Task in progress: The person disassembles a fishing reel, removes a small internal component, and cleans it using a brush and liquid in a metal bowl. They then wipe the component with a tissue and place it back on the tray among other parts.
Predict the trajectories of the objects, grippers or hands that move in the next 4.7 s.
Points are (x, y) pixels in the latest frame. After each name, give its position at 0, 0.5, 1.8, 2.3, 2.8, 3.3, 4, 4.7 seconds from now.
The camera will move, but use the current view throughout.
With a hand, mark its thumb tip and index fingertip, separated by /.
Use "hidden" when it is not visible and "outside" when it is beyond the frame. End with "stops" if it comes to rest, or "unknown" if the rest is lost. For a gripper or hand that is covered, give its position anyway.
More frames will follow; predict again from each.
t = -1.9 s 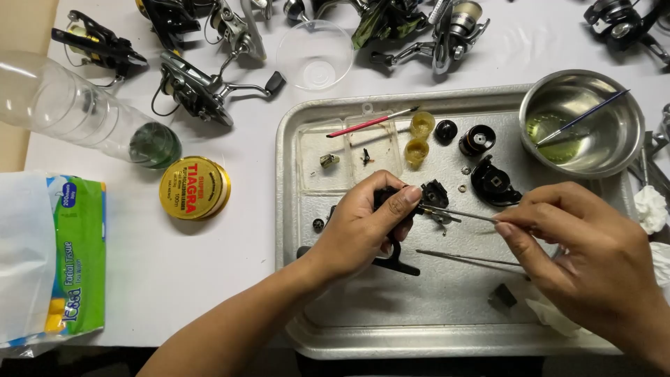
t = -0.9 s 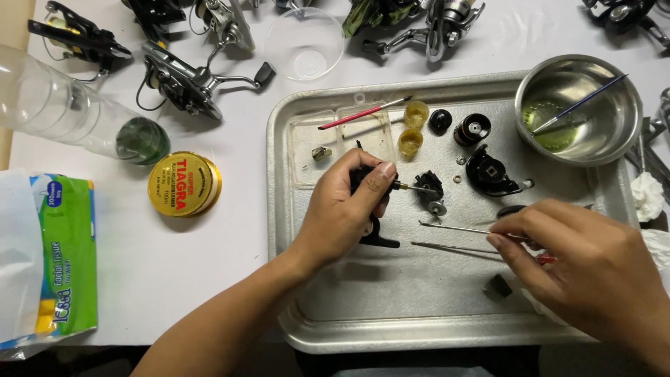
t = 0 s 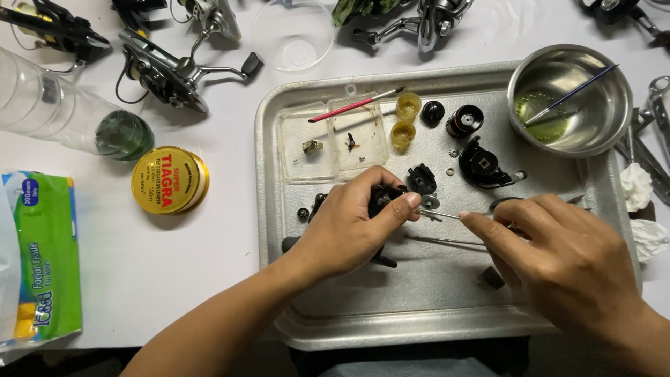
red-handled screwdriver: (482, 222) (487, 225) (485, 225) (483, 230) (477, 233) (480, 238) (451, 279) (464, 278)
right hand: (489, 224)/(468, 216) (488, 224)/(470, 218) (480, 229)/(470, 220) (499, 234)/(451, 219) (506, 244)/(423, 216) (525, 250)/(440, 217) (448, 280)/(444, 271) (414, 213)/(420, 209)

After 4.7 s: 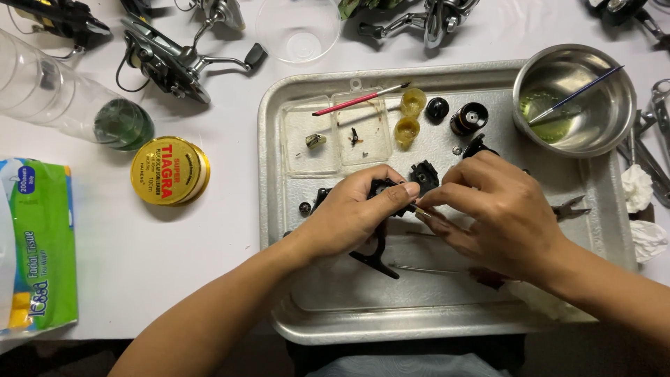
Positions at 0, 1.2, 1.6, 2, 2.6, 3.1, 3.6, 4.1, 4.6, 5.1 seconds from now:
black fishing reel body with shaft: (383, 199) (387, 185) (398, 182) (423, 185) (428, 190) (430, 193) (432, 192) (430, 185) stops
left hand: (415, 187)/(411, 199) (373, 153)/(398, 165) (380, 159)/(428, 161) (406, 170)/(444, 157) (408, 172)/(449, 167) (409, 177)/(450, 169) (409, 178)/(452, 170) (405, 171)/(408, 180) (409, 173)/(399, 187) (420, 201)/(426, 170)
right hand: (419, 207)/(425, 203) (448, 189)/(459, 176) (459, 177)/(466, 172) (483, 168)/(491, 161) (493, 174)/(499, 172) (495, 179)/(503, 177) (493, 179)/(504, 178) (494, 174)/(503, 175) (480, 181)/(494, 174) (485, 179)/(490, 177)

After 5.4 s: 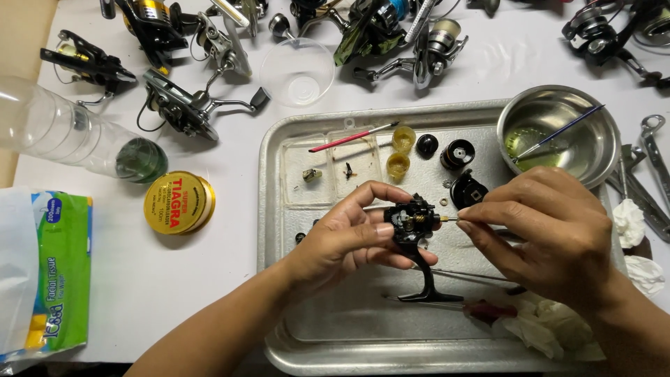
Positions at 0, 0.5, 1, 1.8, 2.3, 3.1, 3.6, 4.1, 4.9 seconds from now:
black fishing reel body with shaft: (411, 224) (413, 224) (413, 224) (416, 231) (420, 235) (419, 235) (399, 248) stops
left hand: (394, 231)/(407, 206) (390, 221)/(406, 209) (389, 221)/(407, 210) (395, 230)/(411, 214) (397, 234)/(415, 219) (400, 232)/(413, 221) (421, 266)/(419, 230) (427, 269)/(417, 231) (425, 269)/(416, 235)
right hand: (458, 216)/(464, 214) (460, 216)/(467, 216) (461, 218)/(469, 216) (452, 230)/(460, 219) (449, 233)/(457, 227) (447, 234)/(456, 233) (428, 247)/(441, 245) (433, 251)/(448, 251) (434, 253)/(444, 253)

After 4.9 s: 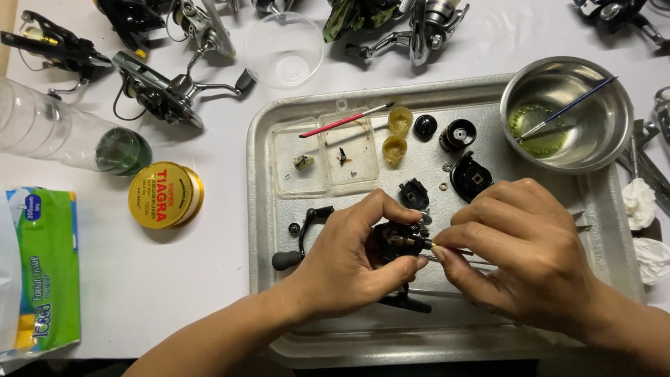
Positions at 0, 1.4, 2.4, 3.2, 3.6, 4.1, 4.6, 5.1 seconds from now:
black fishing reel body with shaft: (398, 243) (385, 218) (391, 232) (393, 242) (383, 238) (384, 231) stops
left hand: (424, 261)/(413, 225) (385, 229)/(403, 200) (411, 246)/(406, 211) (412, 258)/(410, 224) (406, 254)/(401, 217) (408, 245)/(404, 213) stops
right hand: (433, 246)/(444, 245) (465, 221)/(475, 212) (425, 235)/(435, 229) (425, 247)/(430, 244) (427, 244)/(431, 242) (424, 239)/(432, 236) (432, 239)/(434, 236) (428, 235)/(439, 238)

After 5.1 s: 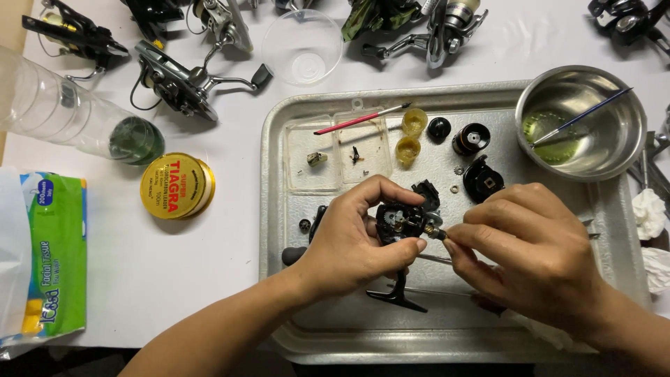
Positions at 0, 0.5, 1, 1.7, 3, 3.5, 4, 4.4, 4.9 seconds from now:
black fishing reel body with shaft: (399, 226) (385, 212) (386, 205) (389, 198) (412, 207) (382, 196) (364, 180) (357, 180) (364, 186)
small brass bushing: hidden hidden hidden hidden hidden hidden (391, 226) (385, 229) (406, 224)
left hand: (426, 243)/(421, 209) (412, 224)/(407, 188) (408, 219)/(405, 179) (406, 218)/(402, 174) (412, 223)/(420, 189) (374, 188)/(403, 171) (356, 175)/(383, 153) (348, 173)/(377, 152) (354, 183)/(385, 157)
right hand: (444, 235)/(455, 238) (455, 224)/(467, 225) (456, 221)/(466, 221) (459, 214)/(466, 215) (493, 228)/(490, 213) (477, 222)/(481, 212) (439, 224)/(438, 221) (397, 227)/(398, 223) (399, 228)/(407, 230)

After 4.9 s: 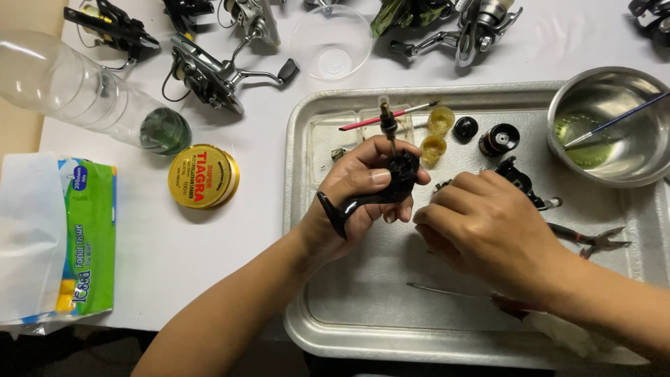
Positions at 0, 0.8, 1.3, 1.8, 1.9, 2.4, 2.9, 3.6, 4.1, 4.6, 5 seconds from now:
black fishing reel body with shaft: (395, 181) (433, 206) (435, 208) (429, 208) (427, 210) (427, 209) (428, 209) (396, 177) (393, 173) (414, 187) (421, 194)
small brass bushing: (434, 222) (480, 214) (474, 220) (469, 222) (468, 223) (467, 226) (468, 231) (496, 187) (495, 181) (447, 207) (415, 224)
left hand: (387, 177)/(417, 153) (430, 219)/(441, 189) (433, 221)/(443, 194) (426, 206)/(440, 192) (424, 204)/(450, 190) (423, 204)/(443, 191) (423, 203)/(443, 192) (383, 168)/(414, 149) (382, 168)/(411, 149) (413, 198)/(422, 161) (422, 206)/(433, 172)
right hand: (424, 226)/(433, 228) (495, 228)/(489, 217) (484, 242)/(486, 221) (479, 238)/(482, 223) (478, 239)/(486, 224) (474, 245)/(476, 224) (473, 254)/(477, 229) (487, 197)/(506, 186) (489, 188)/(502, 177) (416, 227)/(435, 219) (431, 230)/(442, 215)

